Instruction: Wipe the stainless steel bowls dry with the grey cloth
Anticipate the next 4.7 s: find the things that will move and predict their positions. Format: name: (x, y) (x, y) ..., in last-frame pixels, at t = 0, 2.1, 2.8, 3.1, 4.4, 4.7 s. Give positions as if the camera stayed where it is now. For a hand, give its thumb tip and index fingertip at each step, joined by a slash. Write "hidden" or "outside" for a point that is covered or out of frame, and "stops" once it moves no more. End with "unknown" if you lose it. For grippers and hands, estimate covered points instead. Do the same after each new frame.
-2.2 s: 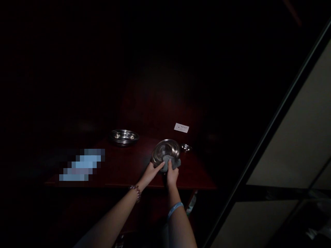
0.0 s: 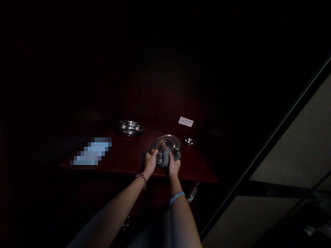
left hand: (157, 151)/(155, 152) (165, 152)/(165, 151) (164, 151)/(164, 152) (161, 149)/(160, 150) (170, 158)/(171, 153) (167, 155)/(167, 155)

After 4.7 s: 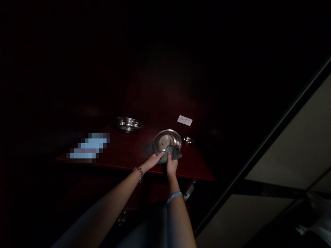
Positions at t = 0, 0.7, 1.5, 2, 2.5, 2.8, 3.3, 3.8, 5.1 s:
stainless steel bowl: (168, 143) (164, 147) (166, 143) (165, 143) (165, 143) (165, 147) (164, 147) (161, 143) (159, 146)
grey cloth: (171, 153) (167, 154) (169, 153) (168, 153) (167, 154) (170, 154) (166, 156) (162, 154) hidden
left hand: (165, 153)/(165, 152) (156, 146)/(157, 148) (164, 151)/(164, 147) (160, 149)/(161, 148) (159, 150)/(160, 150) (158, 150)/(159, 151) (156, 145)/(156, 147) (154, 150)/(155, 148) (150, 151)/(150, 146)
right hand: (169, 152)/(170, 151) (165, 152)/(166, 150) (167, 152)/(167, 152) (165, 152)/(166, 151) (165, 152)/(165, 152) (168, 152)/(169, 150) (165, 154)/(166, 152) (160, 152)/(157, 155) unknown

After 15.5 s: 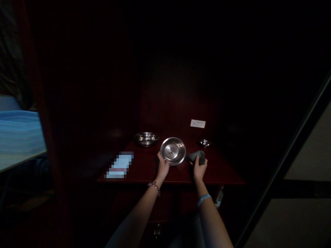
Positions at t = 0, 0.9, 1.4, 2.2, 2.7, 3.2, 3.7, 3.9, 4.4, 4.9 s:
grey cloth: (197, 157) (195, 155) (182, 159) (181, 163) (183, 161) (183, 162) (183, 162) (182, 163) (180, 166) (185, 160)
left hand: (170, 158)/(162, 150) (171, 160)/(166, 150) (170, 160)/(167, 151) (171, 160)/(168, 151) (171, 160)/(168, 151) (171, 159)/(168, 151) (172, 158)/(169, 150) (176, 161)/(169, 150) (171, 160)/(170, 154) (170, 160)/(169, 153)
right hand: (198, 158)/(199, 155) (196, 157)/(196, 155) (178, 164)/(177, 157) (179, 165)/(179, 159) (179, 166)/(178, 159) (179, 166)/(177, 160) (178, 167)/(176, 161) (178, 167)/(175, 162) (176, 168)/(174, 163) (179, 165)/(181, 157)

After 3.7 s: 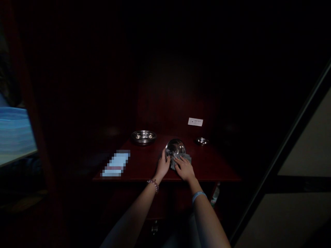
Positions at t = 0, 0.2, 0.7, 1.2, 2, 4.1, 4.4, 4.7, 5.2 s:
grey cloth: (180, 161) (180, 161) (177, 164) (182, 158) (184, 160) (188, 156) (190, 158) (192, 157) (189, 152)
left hand: (170, 157)/(167, 148) (174, 159)/(167, 148) (168, 158)/(168, 152) (167, 158)/(166, 151) (175, 159)/(173, 153) (166, 153)/(167, 150) (167, 153)/(168, 152) (167, 153)/(168, 152) (165, 152)/(164, 150)
right hand: (176, 165)/(173, 159) (176, 165)/(172, 160) (174, 166)/(171, 161) (177, 163)/(178, 155) (177, 162)/(177, 158) (184, 161)/(190, 155) (187, 159)/(190, 157) (191, 159)/(192, 157) (184, 161)/(184, 156)

